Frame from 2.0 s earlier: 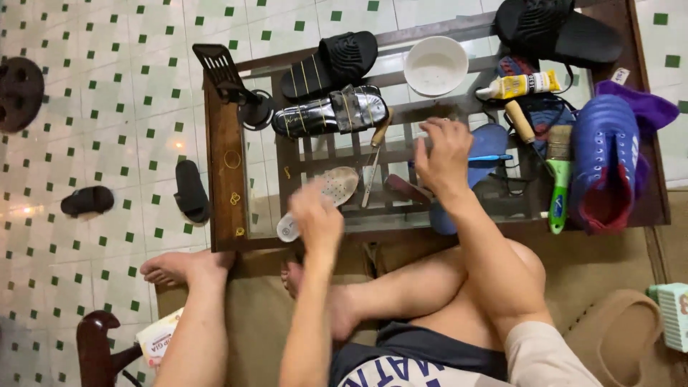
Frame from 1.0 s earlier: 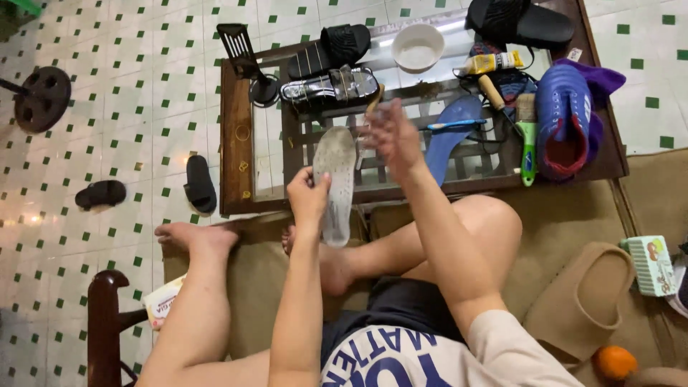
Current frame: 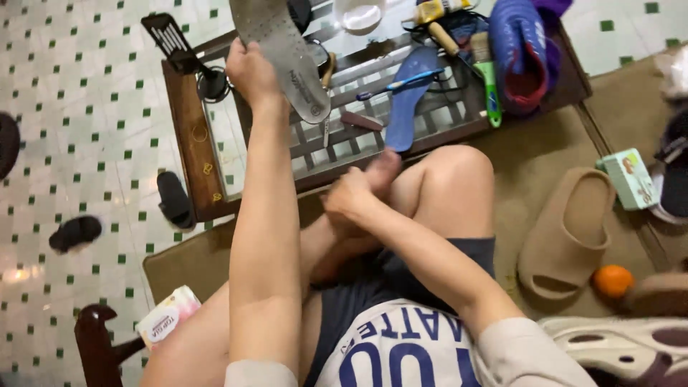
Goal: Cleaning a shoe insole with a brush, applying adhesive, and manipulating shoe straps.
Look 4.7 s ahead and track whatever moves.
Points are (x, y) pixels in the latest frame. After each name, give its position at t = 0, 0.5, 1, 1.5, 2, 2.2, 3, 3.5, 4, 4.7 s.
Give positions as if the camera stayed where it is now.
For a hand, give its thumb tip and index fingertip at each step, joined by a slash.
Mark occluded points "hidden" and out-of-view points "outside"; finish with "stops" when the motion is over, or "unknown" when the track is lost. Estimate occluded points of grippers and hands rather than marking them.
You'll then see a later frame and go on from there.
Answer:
gray perforated insole: (279, 48) (228, 88) (321, 71) (325, 73) (326, 101) (339, 113) (342, 124) (346, 124) (333, 106) (287, 86)
green-handled paintbrush: (487, 78) (487, 78) (484, 71) (511, 66) (510, 37) (482, 14) (354, 26) (342, 50) (354, 53) (380, 84)
left hand: (251, 48)/(262, 38) (228, 71)/(218, 66) (295, 53)/(296, 37) (317, 70)/(329, 42) (301, 64)/(333, 69) (313, 62)/(349, 78) (325, 71)/(363, 88) (318, 74)/(360, 87) (300, 77)/(338, 73) (246, 88)/(286, 54)
right hand: (337, 202)/(357, 196) (373, 239)/(388, 235) (441, 153)/(453, 151) (509, 100)/(526, 97) (529, 62)/(540, 61) (524, 49)/(536, 39) (388, 31)/(387, 28) (376, 50)/(377, 48) (388, 51)/(389, 50) (410, 77)/(412, 80)

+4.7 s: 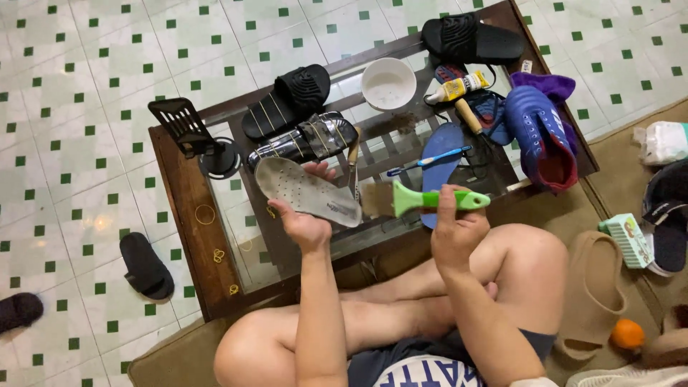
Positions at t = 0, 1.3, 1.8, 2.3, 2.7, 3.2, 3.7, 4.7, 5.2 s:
gray perforated insole: (307, 195) (365, 184) (382, 203) (390, 232) (380, 231) (386, 241) (377, 235) (372, 233) (381, 237)
green-handled paintbrush: (417, 200) (451, 172) stops
left hand: (262, 200)/(305, 162) (327, 225)/(307, 194) (357, 222)/(347, 214) (385, 241)/(384, 249) (374, 239)/(378, 246) (379, 254)/(374, 265) (371, 250)/(372, 251) (370, 246)/(369, 251) (377, 253)/(377, 252)
right hand: (443, 190)/(444, 192) (388, 174)/(386, 178) (390, 173)/(387, 171) (392, 167)/(385, 159) (377, 215)/(367, 205) (391, 180)/(377, 167) (378, 237)/(358, 220) (376, 237)/(369, 235) (384, 168)/(380, 171)

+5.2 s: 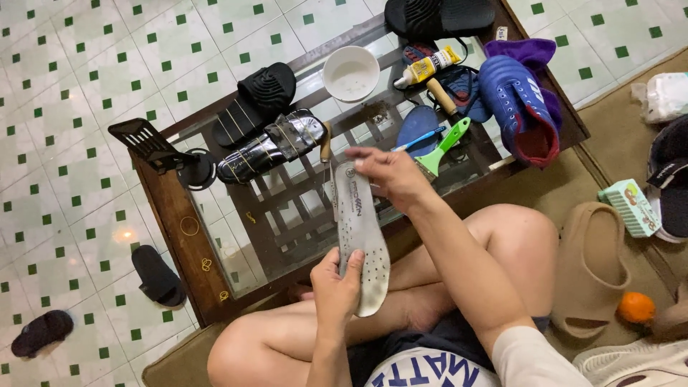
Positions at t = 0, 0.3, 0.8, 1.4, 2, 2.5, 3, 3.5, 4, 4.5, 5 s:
gray perforated insole: (361, 239) (356, 240) (366, 242) (355, 242) (358, 246) (364, 249) (366, 231) (364, 225) (382, 217) (366, 209) (373, 210)
left hand: (358, 255)/(360, 254) (353, 254)/(355, 252) (363, 260)/(363, 264) (352, 257)/(354, 255) (356, 262)/(356, 262) (370, 239)/(368, 241) (372, 220)/(371, 230) (364, 220)/(366, 221) (383, 218)/(384, 218) (372, 195)/(369, 211) (373, 200)/(377, 210)
right hand: (358, 166)/(355, 170) (355, 216)/(348, 210) (351, 186)/(339, 173) (353, 229)/(339, 220) (378, 127)/(367, 130) (352, 206)/(353, 204) (358, 183)/(360, 197) (372, 167)/(358, 159) (370, 171)/(358, 165) (361, 207)/(361, 203) (357, 189)/(366, 200)

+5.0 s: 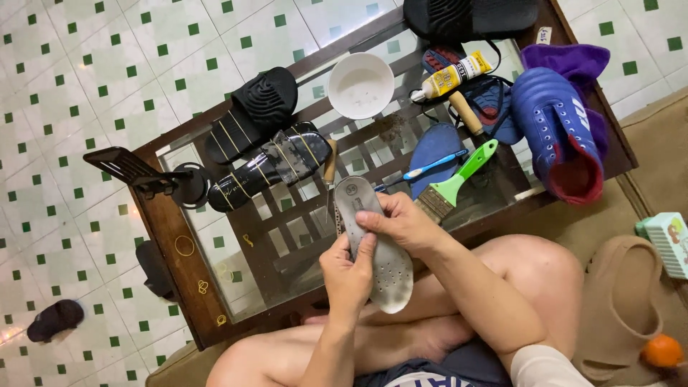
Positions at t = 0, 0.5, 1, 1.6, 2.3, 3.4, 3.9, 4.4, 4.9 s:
gray perforated insole: (374, 245) (387, 250) (392, 254) (395, 256) (380, 245) (355, 247) (359, 211) (372, 266) (370, 236)
green-handled paintbrush: (451, 185) (451, 185) (451, 185) (451, 185) (457, 175) (439, 215) (420, 219) (396, 209) (388, 254)
left hand: (375, 232)/(379, 244) (385, 246)/(388, 243) (388, 249)/(392, 248) (394, 251)/(398, 248) (370, 253)/(370, 223) (351, 259)/(363, 207) (333, 224)/(332, 209) (341, 300)/(377, 240) (357, 287)/(364, 219)
right hand: (356, 220)/(367, 232) (376, 197)/(359, 194) (386, 178)/(375, 186) (378, 197)/(362, 185) (458, 163)/(497, 151) (451, 193)/(460, 180) (412, 202)/(414, 191) (399, 214)/(407, 199) (392, 239)/(393, 224)

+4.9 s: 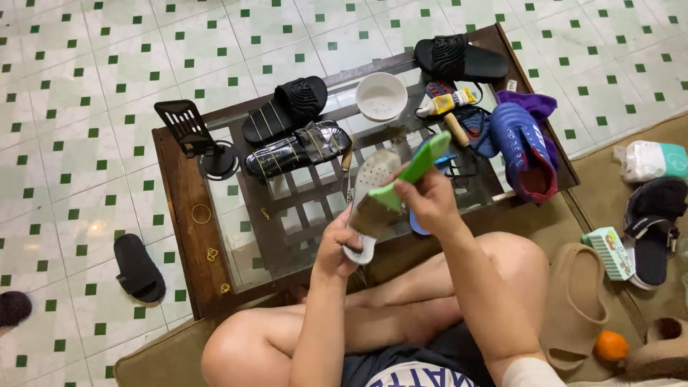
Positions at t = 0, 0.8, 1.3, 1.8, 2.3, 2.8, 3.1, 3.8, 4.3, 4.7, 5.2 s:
gray perforated insole: (370, 205) (365, 202) (364, 201) (359, 215) (359, 213) (361, 222) (360, 235) (356, 229) (357, 232) (351, 236) (346, 233)
green-handled paintbrush: (397, 188) (403, 166) (396, 185) (412, 173) (400, 168) (389, 175) (393, 177) (416, 170) (395, 176) (398, 164) (375, 235)
left hand: (356, 247)/(365, 194) (359, 243)/(363, 193) (356, 241)/(355, 193) (356, 227)/(356, 188) (357, 226)/(354, 187) (356, 231)/(359, 197) (350, 226)/(351, 199) (347, 225)/(344, 196) (346, 228)/(345, 202) (346, 225)/(355, 193) (334, 211)/(358, 196)
right hand: (396, 187)/(397, 179) (404, 157)/(406, 157) (402, 167)/(400, 167) (417, 159)/(417, 159) (398, 160)/(403, 159) (392, 159)/(394, 157) (396, 162)/(394, 163) (417, 164)/(422, 163) (396, 171)/(401, 168) (389, 167)/(394, 161) (375, 241)/(372, 235)

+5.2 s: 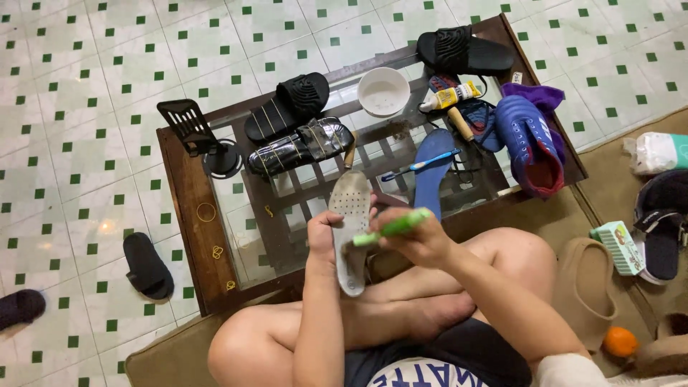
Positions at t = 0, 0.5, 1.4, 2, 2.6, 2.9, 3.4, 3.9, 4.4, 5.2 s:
gray perforated insole: (350, 232) (351, 229) (344, 227) (344, 211) (342, 176) (343, 159) (342, 151) (343, 155) (382, 181) (380, 177)
green-handled paintbrush: (378, 233) (378, 180) (399, 176) (416, 178) (425, 140) (431, 141) (420, 160) (398, 190) (437, 167) (436, 130)
left hand: (338, 210)/(362, 195) (337, 209)/(344, 209) (336, 218)/(337, 207) (316, 193)/(338, 177) (305, 158)/(332, 132) (307, 142)/(332, 118) (302, 143)/(310, 114) (317, 151)/(315, 121) (348, 148)/(391, 145) (360, 190)/(374, 155)
right hand: (379, 240)/(376, 234) (372, 178)/(378, 171) (398, 172)/(405, 167) (415, 174)/(420, 166) (416, 135)/(427, 127) (423, 140)/(430, 135) (417, 137)/(402, 146) (389, 172)/(386, 182) (423, 164)/(432, 172) (431, 126)/(439, 120)

